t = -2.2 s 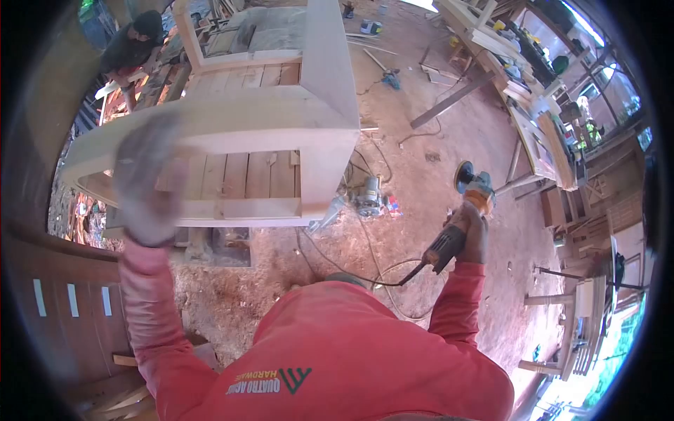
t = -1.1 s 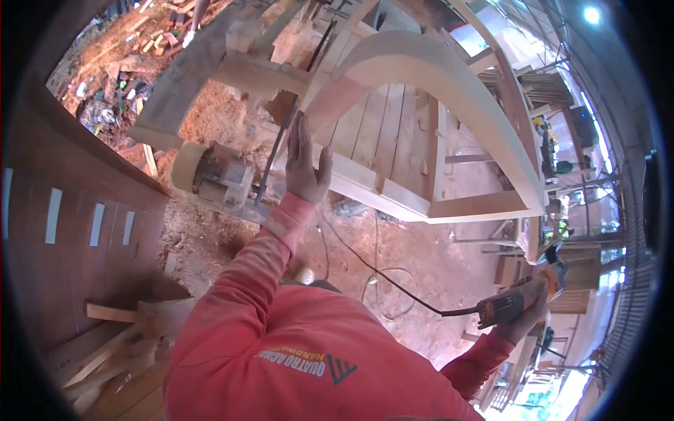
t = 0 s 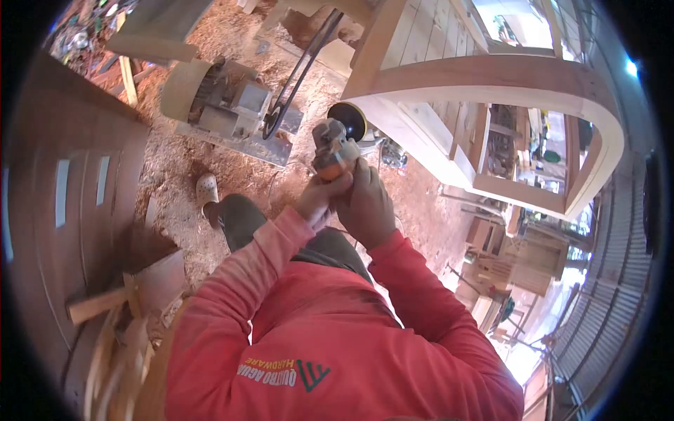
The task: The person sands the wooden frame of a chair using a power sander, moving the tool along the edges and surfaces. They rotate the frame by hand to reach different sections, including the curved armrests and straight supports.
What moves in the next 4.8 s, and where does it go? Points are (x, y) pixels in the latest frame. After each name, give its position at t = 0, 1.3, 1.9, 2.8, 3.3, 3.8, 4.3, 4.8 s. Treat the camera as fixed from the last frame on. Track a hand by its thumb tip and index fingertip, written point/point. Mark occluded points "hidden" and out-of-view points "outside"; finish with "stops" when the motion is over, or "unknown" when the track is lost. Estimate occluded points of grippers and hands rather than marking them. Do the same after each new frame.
orange and grey corded power sander: (334, 165) (587, 176) (623, 242) (579, 251) (529, 280) (490, 284) (502, 261) (516, 224)
left hand: (347, 172)/(353, 161) (603, 223)/(594, 193) (620, 272)/(612, 245) (579, 268)/(573, 249) (591, 214)/(599, 207) (573, 220)/(585, 213) (569, 219)/(580, 202) (571, 203)/(576, 183)
right hand: (338, 190)/(361, 156) (582, 229)/(609, 191) (619, 264)/(623, 238) (571, 262)/(574, 248) (529, 279)/(525, 275) (490, 284)/(486, 281) (501, 263)/(500, 257) (515, 226)/(514, 220)

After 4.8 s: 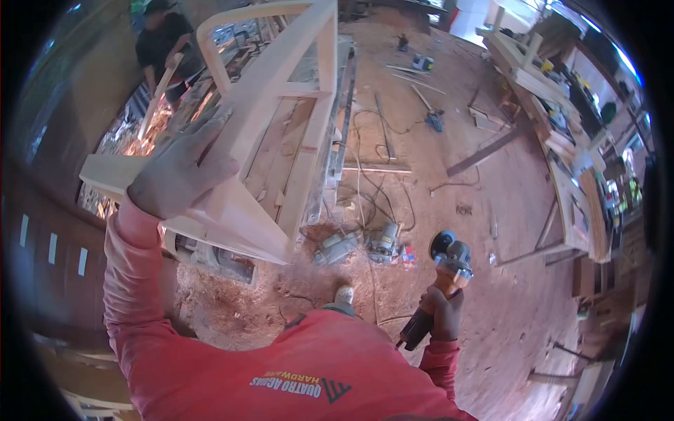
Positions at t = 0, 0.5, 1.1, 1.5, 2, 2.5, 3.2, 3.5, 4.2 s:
orange and grey corded power sander: (445, 284) (443, 228) (448, 288) (398, 283) (322, 325) (266, 336) (136, 312) (153, 322) (150, 297)
left hand: (227, 173)/(223, 131) (382, 273)/(372, 250) (404, 334)/(399, 327) (159, 242)/(167, 244) (201, 304)/(215, 277) (212, 352)/(232, 340) (128, 330)/(140, 331) (117, 231)/(117, 218) (111, 225)/(109, 204)
right hand: (433, 289)/(441, 278) (434, 236)/(435, 224) (447, 284)/(444, 278) (407, 278)/(397, 266) (323, 321)/(323, 304) (271, 333)/(264, 324) (130, 309)/(142, 305) (149, 320)/(158, 315) (144, 299)/(156, 292)

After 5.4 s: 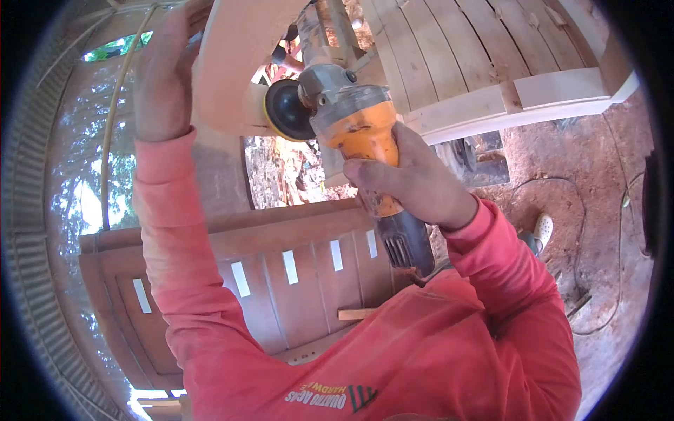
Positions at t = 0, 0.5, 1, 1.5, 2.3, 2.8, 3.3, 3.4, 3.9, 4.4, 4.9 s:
orange and grey corded power sander: (366, 145) (364, 130) (357, 123) (358, 123) (358, 121) (356, 111) (360, 115) (356, 112) (361, 128) (370, 143) (356, 141)
left hand: (167, 26)/(194, 2) (181, 28)/(218, 14) (188, 40)/(209, 14) (177, 35)/(215, 17) (185, 48)/(198, 16) (168, 48)/(185, 26) (155, 62)/(172, 38) (169, 45)/(186, 23) (158, 59)/(177, 34) (153, 55)/(172, 31) (176, 43)/(195, 19)
right hand: (349, 171)/(344, 142) (345, 159)/(342, 128) (337, 157)/(332, 126) (340, 155)/(338, 126) (341, 148)/(338, 126) (335, 139)/(325, 121) (341, 142)/(337, 119) (334, 139)/(329, 117) (342, 157)/(338, 134) (351, 170)/(345, 135) (342, 176)/(337, 143)

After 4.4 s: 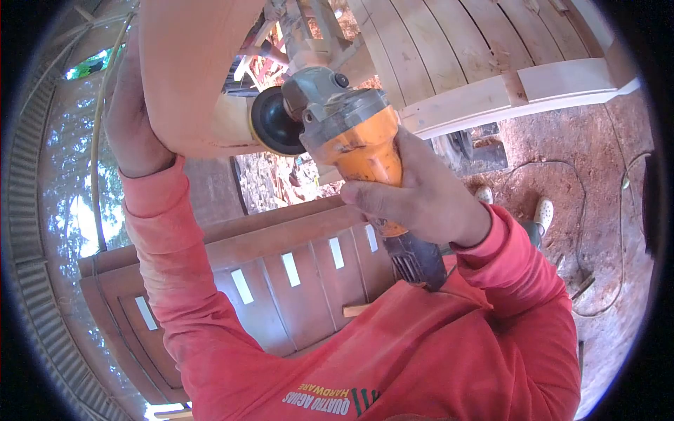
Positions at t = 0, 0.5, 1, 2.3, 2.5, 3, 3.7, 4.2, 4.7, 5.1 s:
orange and grey corded power sander: (369, 160) (353, 158) (365, 160) (362, 132) (359, 129) (393, 154) (356, 157) (357, 147) (366, 150) (355, 131)
left hand: (114, 80)/(133, 47) (131, 65)/(153, 31) (145, 62)/(162, 29) (140, 51)/(178, 22) (156, 60)/(167, 20) (188, 90)/(178, 65) (135, 106)/(145, 70) (129, 112)/(146, 68) (125, 97)/(142, 61) (139, 73)/(157, 25)
right hand: (350, 196)/(338, 150) (340, 203)/(331, 161) (349, 196)/(338, 150) (343, 167)/(340, 134) (340, 161)/(341, 134) (378, 181)/(364, 151) (340, 194)/(333, 150) (339, 182)/(330, 144) (347, 183)/(336, 141) (338, 171)/(333, 138)

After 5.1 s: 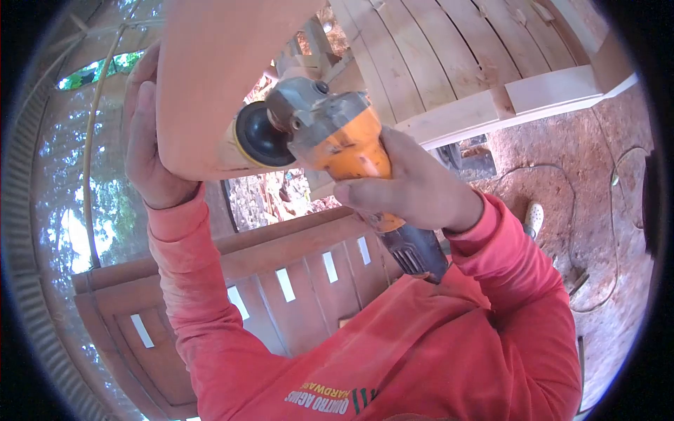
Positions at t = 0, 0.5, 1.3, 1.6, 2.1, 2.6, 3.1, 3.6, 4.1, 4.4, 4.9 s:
orange and grey corded power sander: (355, 156) (367, 157) (362, 152) (352, 163) (356, 160) (350, 151) (355, 162) (376, 179) (361, 187) (366, 183) (369, 189)
left hand: (143, 95)/(160, 45) (143, 95)/(165, 48) (144, 125)/(146, 95) (170, 101)/(168, 65) (141, 97)/(168, 47) (145, 101)/(167, 49) (147, 101)/(168, 49) (144, 101)/(169, 47) (143, 105)/(167, 51) (140, 96)/(168, 48) (177, 107)/(163, 73)
right hand: (341, 195)/(333, 161) (349, 191)/(344, 160) (347, 189)/(335, 158) (335, 200)/(329, 169) (342, 193)/(337, 162) (334, 181)/(329, 149) (337, 197)/(333, 167) (360, 211)/(348, 185) (343, 223)/(335, 189) (345, 217)/(338, 185) (353, 224)/(348, 190)

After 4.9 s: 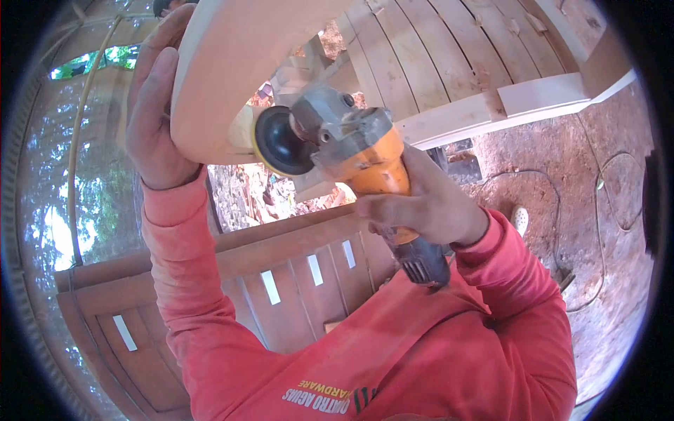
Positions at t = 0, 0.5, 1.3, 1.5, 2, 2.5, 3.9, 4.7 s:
orange and grey corded power sander: (378, 175) (383, 163) (376, 167) (385, 174) (369, 170) (378, 172) (368, 202) (364, 205)
left hand: (190, 78)/(181, 41) (162, 67)/(184, 19) (161, 65)/(182, 22) (179, 75)/(189, 29) (168, 74)/(177, 14) (161, 67)/(181, 21) (396, 259)/(383, 193) (394, 264)/(379, 193)
right hand: (363, 208)/(355, 177) (368, 190)/(353, 163) (358, 203)/(350, 170) (367, 201)/(358, 171) (351, 201)/(340, 172) (368, 198)/(352, 171) (372, 192)/(346, 188) (358, 201)/(347, 188)

